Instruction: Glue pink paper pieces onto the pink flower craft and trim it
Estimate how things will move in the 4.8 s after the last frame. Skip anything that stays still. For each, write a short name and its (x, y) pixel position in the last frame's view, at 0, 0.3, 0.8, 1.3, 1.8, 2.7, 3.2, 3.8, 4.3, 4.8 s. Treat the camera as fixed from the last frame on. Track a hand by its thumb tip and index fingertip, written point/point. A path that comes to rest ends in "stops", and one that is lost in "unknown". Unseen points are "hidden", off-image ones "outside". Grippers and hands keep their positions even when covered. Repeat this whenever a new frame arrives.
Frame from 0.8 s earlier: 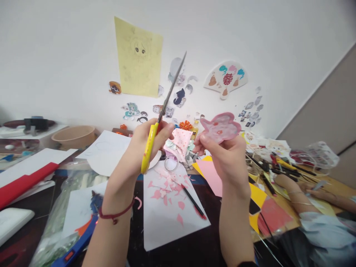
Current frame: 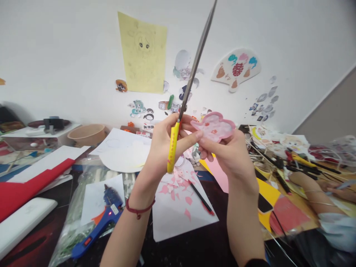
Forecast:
scissors with red and yellow handles: (180, 116) (178, 112) (162, 106) (160, 106) (163, 109) (145, 104) (145, 105) (148, 106) (147, 104) (157, 103)
pink paper flower craft: (214, 128) (211, 123) (214, 121) (207, 127) (205, 123) (197, 114) (198, 114) (197, 114) (197, 113) (197, 115)
left hand: (211, 130)/(195, 125) (205, 128)/(192, 123) (178, 120)/(173, 118) (183, 116)/(178, 120) (188, 122)/(179, 116) (181, 116)/(169, 115) (183, 117)/(169, 116) (186, 116)/(171, 114) (183, 115)/(169, 115) (181, 117)/(171, 118)
right hand: (196, 139)/(201, 143) (198, 137)/(201, 144) (200, 135)/(204, 143) (197, 141)/(200, 146) (191, 142)/(195, 144) (198, 137)/(198, 136) (187, 141)/(188, 140) (188, 139)/(190, 140) (215, 121)/(213, 122) (204, 126)/(204, 130)

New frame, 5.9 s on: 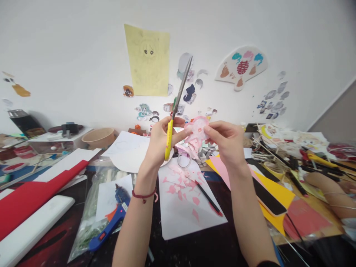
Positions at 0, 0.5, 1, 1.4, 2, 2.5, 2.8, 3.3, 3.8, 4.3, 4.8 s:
scissors with red and yellow handles: (174, 115) (168, 114) (159, 128) (160, 196) (173, 205) (166, 210) stops
pink paper flower craft: (198, 129) (193, 127) (199, 133) (201, 163) (198, 170) (189, 182) (184, 187) (187, 189) (190, 191) (185, 192) (183, 191)
left hand: (195, 133)/(185, 125) (190, 122)/(182, 121) (170, 132)/(160, 142) (164, 198)/(158, 199) (177, 208)/(177, 207) (183, 198)/(181, 192) (182, 196)/(180, 197) (180, 203)/(183, 198) (180, 201)/(180, 191) (178, 197)/(178, 197) (173, 193)/(173, 192)
right hand: (203, 128)/(204, 130) (194, 135)/(197, 138) (202, 139)/(200, 139) (205, 168)/(206, 171) (202, 177)/(201, 180) (195, 187)/(196, 191) (189, 197)/(191, 200) (201, 196)/(187, 189) (196, 187)/(192, 192) (187, 200)/(185, 193) (190, 196)/(191, 191)

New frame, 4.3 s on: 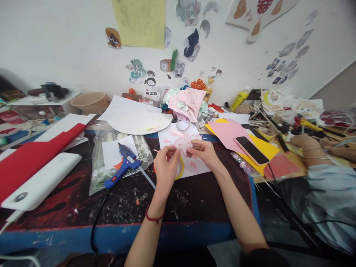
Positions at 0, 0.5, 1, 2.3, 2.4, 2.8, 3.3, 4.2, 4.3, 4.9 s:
pink paper flower craft: (184, 145) (183, 145) (185, 144) (185, 115) (190, 117) (214, 128) (221, 140) (202, 144) (193, 137) (174, 131)
left hand: (178, 150)/(178, 150) (174, 147)/(173, 146) (188, 154)/(188, 153) (165, 189)/(169, 187) (161, 191)/(165, 188) (154, 190)/(156, 185) stops
right hand: (187, 150)/(185, 146) (189, 148)/(189, 146) (190, 149)/(185, 150) (193, 116)/(192, 114) unknown

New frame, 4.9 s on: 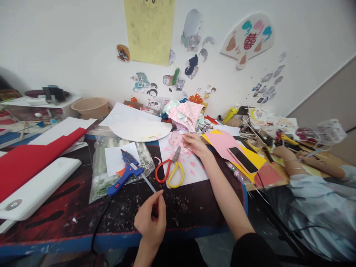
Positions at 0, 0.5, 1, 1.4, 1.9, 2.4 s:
pink paper flower craft: (176, 140) (177, 138) (184, 138) (199, 137) (178, 137) (191, 123)
right hand: (182, 137)/(183, 137) (183, 134)/(184, 136) (186, 132)/(188, 134) (191, 128)/(193, 133) (184, 132)/(184, 134) (196, 125)/(198, 128)

